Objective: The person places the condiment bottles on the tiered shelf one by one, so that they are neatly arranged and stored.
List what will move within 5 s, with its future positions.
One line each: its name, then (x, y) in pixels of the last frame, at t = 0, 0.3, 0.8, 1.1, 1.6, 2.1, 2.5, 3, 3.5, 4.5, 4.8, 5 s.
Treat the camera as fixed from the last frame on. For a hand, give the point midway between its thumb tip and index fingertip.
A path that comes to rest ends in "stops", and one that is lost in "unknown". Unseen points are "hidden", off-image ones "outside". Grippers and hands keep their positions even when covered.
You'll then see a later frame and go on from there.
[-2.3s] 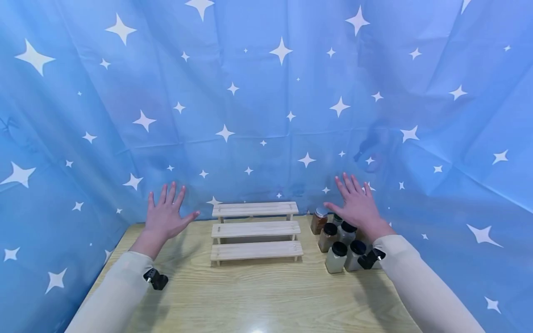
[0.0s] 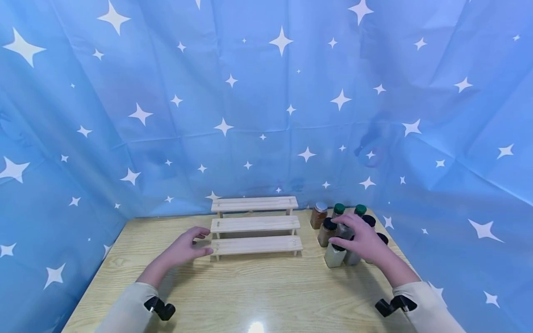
black-capped spice bottle with pale cream powder: (335, 254) (335, 254) (335, 254) (335, 252) (333, 246) (328, 239) (313, 227) (294, 220) (279, 209) (245, 192) (239, 191) (236, 192)
right hand: (338, 230) (339, 237) (340, 243) (340, 244) (340, 237) (332, 228) (318, 218) (298, 209) (281, 197) (245, 180) (239, 180) (236, 181)

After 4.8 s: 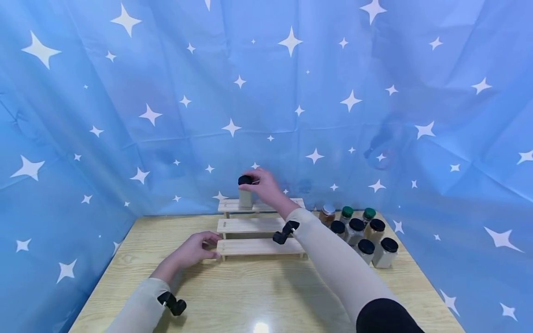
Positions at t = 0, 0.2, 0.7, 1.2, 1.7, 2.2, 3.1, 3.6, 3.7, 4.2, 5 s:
right hand: (246, 181) (243, 182) (239, 184) (238, 184) (238, 184) (253, 185) (300, 210) (330, 220) (335, 221) (354, 229) (368, 240)

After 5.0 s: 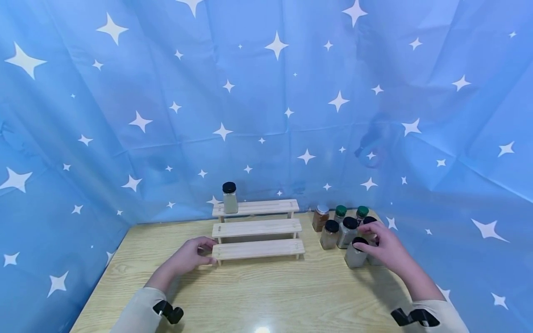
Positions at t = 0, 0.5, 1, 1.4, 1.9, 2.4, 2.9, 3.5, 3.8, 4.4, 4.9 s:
black-capped spice bottle with greyish powder: (356, 253) (356, 253) (357, 253) (355, 252) (351, 248) (342, 241) (332, 235) (317, 227) (308, 221) (294, 213) (279, 203)
right hand: (362, 238) (363, 243) (363, 244) (359, 245) (356, 237) (348, 230) (337, 222) (321, 215) (313, 210) (298, 202) (281, 191)

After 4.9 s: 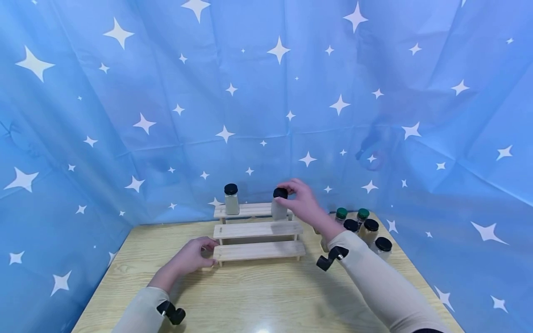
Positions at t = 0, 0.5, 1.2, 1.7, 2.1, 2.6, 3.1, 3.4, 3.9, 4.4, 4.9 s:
black-capped spice bottle with greyish powder: (280, 204) (268, 198) (258, 198) stops
right hand: (282, 193) (270, 186) (259, 187) (259, 187) (259, 188) (259, 188) (278, 194) (289, 199) (314, 206) (346, 217) (370, 231)

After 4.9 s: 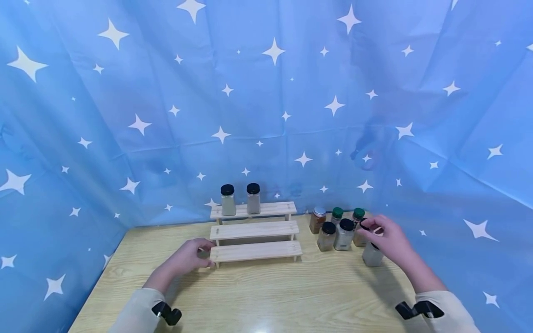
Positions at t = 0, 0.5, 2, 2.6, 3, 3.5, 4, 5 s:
black-capped spice bottle with off-white powder: (373, 253) (373, 253) (375, 251) (376, 246) (374, 240) (363, 233) (348, 222) (316, 206)
right hand: (366, 229) (376, 237) (382, 245) (383, 237) (380, 230) (368, 222) (352, 210) (319, 195)

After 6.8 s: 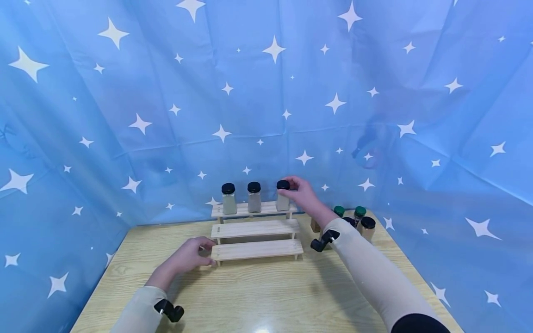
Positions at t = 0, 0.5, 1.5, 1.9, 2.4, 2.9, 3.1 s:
right hand: (286, 186) (286, 186) (303, 193) (316, 203) (330, 209) (334, 217) (334, 220)

